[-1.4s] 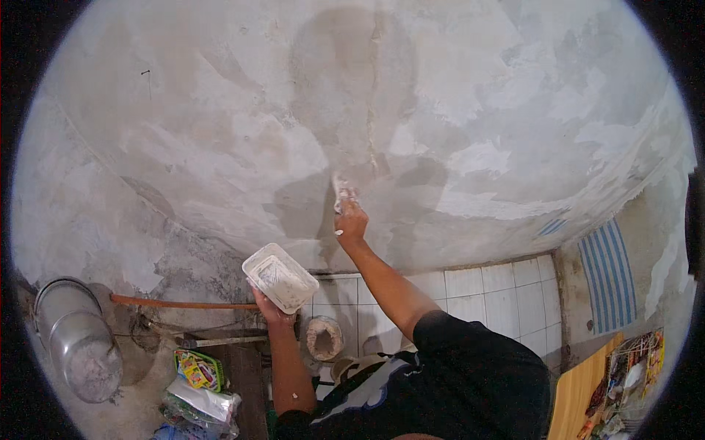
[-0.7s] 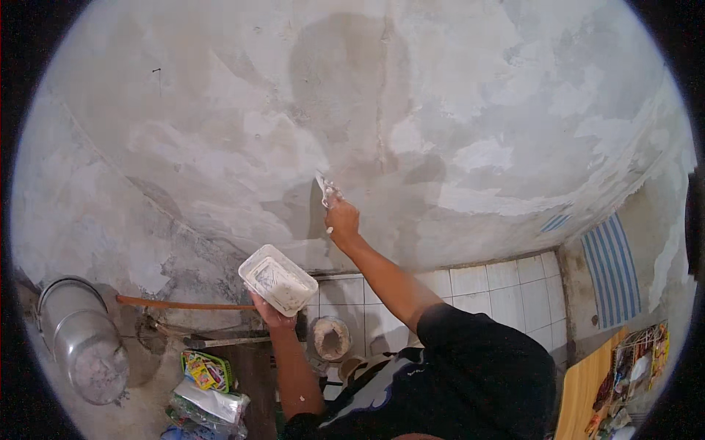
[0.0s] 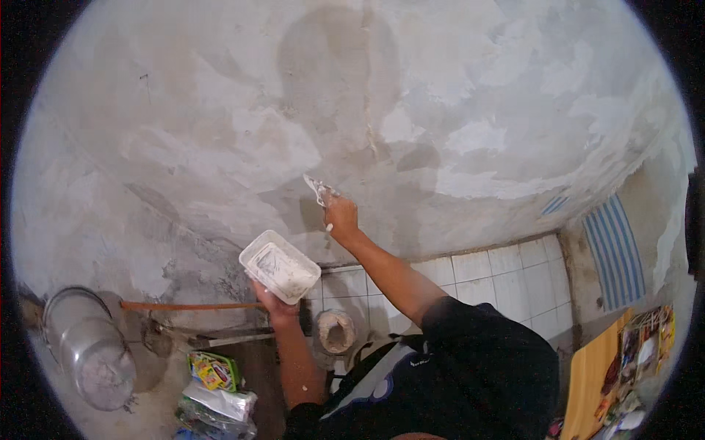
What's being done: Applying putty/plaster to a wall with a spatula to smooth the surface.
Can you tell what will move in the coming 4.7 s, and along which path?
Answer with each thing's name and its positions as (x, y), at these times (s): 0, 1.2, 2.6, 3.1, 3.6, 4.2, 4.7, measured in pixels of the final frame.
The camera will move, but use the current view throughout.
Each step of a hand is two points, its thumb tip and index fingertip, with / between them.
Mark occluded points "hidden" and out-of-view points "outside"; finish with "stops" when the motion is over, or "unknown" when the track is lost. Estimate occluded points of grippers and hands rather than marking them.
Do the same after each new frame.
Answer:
white plastic putty tub: (280, 267) (265, 261) (263, 263) (267, 258) (271, 252) (289, 242) (280, 241)
plaster-covered red spatula: (317, 189) (423, 131) (399, 146) (292, 250) (286, 259) (379, 152) (336, 104)
left hand: (251, 274)/(264, 253) (232, 271)/(248, 246) (230, 271)/(246, 245) (225, 269)/(246, 238) (232, 264)/(253, 234) (246, 246)/(272, 220) (237, 245)/(261, 217)
right hand: (329, 208)/(329, 199) (398, 149)/(406, 138) (391, 167)/(395, 157) (302, 250)/(303, 233) (294, 268)/(297, 254) (389, 157)/(386, 144) (326, 131)/(329, 121)

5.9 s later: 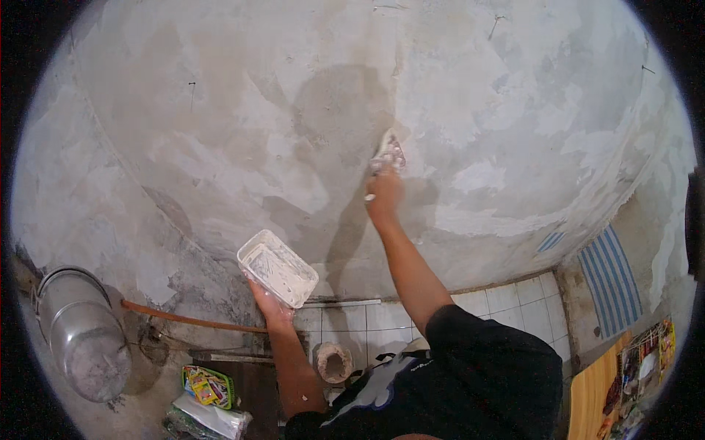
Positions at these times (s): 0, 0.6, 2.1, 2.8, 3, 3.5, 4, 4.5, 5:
plaster-covered red spatula: (389, 153) (422, 150) (437, 105) (434, 92) (400, 82) (408, 63) (372, 70) (349, 66) (408, 26)
right hand: (376, 176)/(380, 167) (408, 166)/(416, 158) (428, 124)/(436, 111) (421, 110)/(429, 97) (391, 109)/(397, 99) (391, 91)/(399, 78) (362, 97)/(365, 88) (350, 95)/(350, 92) (383, 52)/(388, 53)

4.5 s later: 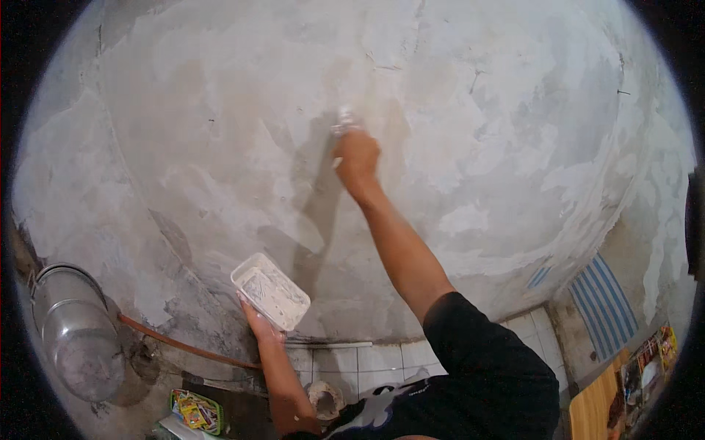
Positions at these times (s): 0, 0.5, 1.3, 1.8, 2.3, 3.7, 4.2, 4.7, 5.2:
white plastic putty tub: (271, 291) (271, 292) (268, 294) (269, 292) (267, 290) (268, 292) (266, 297) (261, 290) (186, 143)
plaster-covered red spatula: (346, 121) (393, 89) (391, 83) (398, 61) (291, 99) (285, 128) (353, 60) (306, 62) (333, 69)
right hand: (346, 146)/(345, 143) (373, 111)/(377, 111) (385, 110)/(384, 108) (390, 90)/(392, 79) (307, 106)/(309, 105) (306, 134)/(303, 126) (369, 87)/(362, 76) (338, 105)/(322, 84) (323, 93)/(324, 92)

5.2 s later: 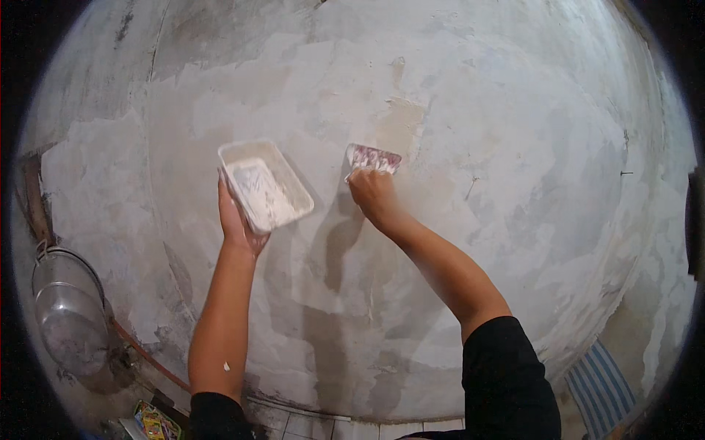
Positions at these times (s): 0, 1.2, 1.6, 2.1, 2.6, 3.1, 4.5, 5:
white plastic putty tub: (264, 186) (259, 165) (261, 165) (261, 164) (265, 162) (260, 162) (268, 167) (273, 165)
plaster-covered red spatula: (372, 163) (398, 112) (324, 196) (376, 133) (414, 63) (334, 171) (320, 142) (331, 106)
left hand: (224, 173)/(254, 161) (216, 144)/(251, 134) (220, 143)/(254, 134) (216, 145)/(251, 134) (221, 140)/(259, 131) (216, 144)/(253, 133) (230, 143)/(270, 140) (230, 142)/(273, 140)
right hand: (362, 179)/(363, 179) (407, 141)/(400, 124) (351, 218)/(334, 198) (356, 153)/(367, 146) (421, 93)/(413, 73) (356, 179)/(348, 171) (334, 142)/(327, 130) (357, 110)/(355, 99)

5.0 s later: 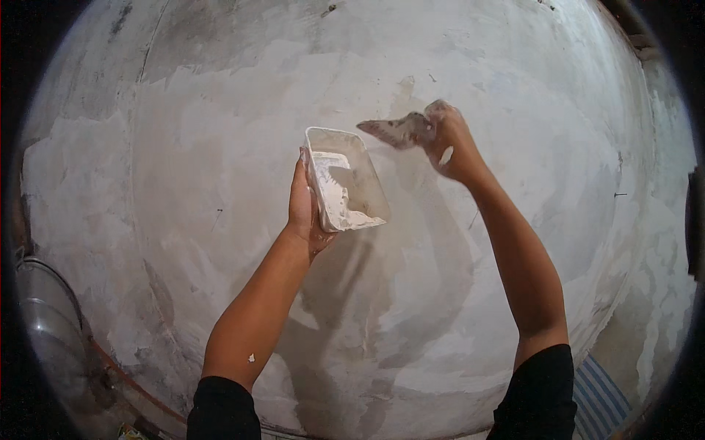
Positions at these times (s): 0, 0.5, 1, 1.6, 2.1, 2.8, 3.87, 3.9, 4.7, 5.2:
white plastic putty tub: (345, 180) (345, 182) (336, 181) (337, 181) (333, 179) (336, 177) (332, 180) stops
plaster-covered red spatula: (399, 130) (402, 95) (456, 97) (412, 83) (386, 85) (360, 85) (445, 135) (453, 135) (431, 123) (440, 111)
left hand: (303, 153)/(342, 154) (303, 152)/(344, 155) (295, 154)/(335, 152) (298, 148)/(337, 148) (295, 151)/(333, 149) (297, 148)/(332, 143) (290, 151)/(323, 146) (291, 151)/(324, 147) (286, 154)/(317, 146) (292, 149)/(324, 144)
right hand: (423, 137)/(422, 127) (408, 97)/(428, 89) (464, 95)/(475, 86) (416, 92)/(424, 81) (397, 85)/(405, 80) (358, 85)/(373, 81) (459, 145)/(469, 130) (464, 144)/(474, 128) (430, 131)/(440, 121) (440, 102)/(452, 102)

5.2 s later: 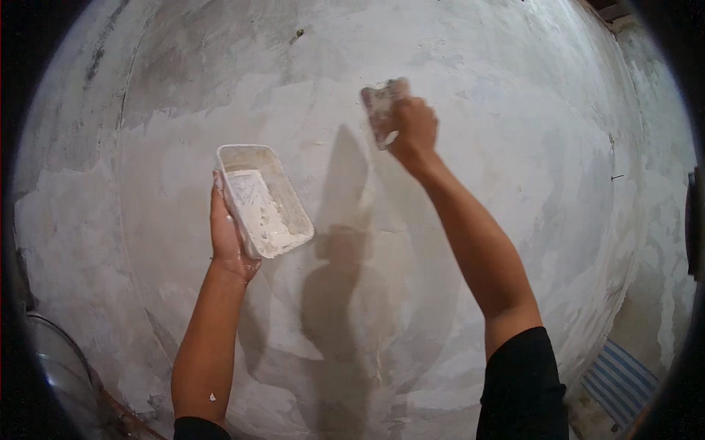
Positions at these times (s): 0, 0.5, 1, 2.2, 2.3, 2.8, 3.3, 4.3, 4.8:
plaster-covered red spatula: (383, 109) (409, 96) (406, 106) (432, 88) (416, 82) (372, 81) (406, 82) (403, 70) (388, 103)
left hand: (217, 176)/(256, 165) (216, 175)/(255, 166) (220, 171)/(261, 164) (219, 174)/(259, 169) (221, 172)/(261, 167) (222, 172)/(265, 169) (223, 173)/(269, 170) (215, 177)/(258, 169) (218, 177)/(260, 174)
right hand: (380, 98)/(396, 96) (411, 100)/(421, 91) (414, 102)/(428, 95) (435, 89)/(446, 73) (420, 89)/(435, 71) (384, 87)/(392, 70) (409, 79)/(429, 82) (413, 72)/(422, 60) (382, 94)/(412, 86)

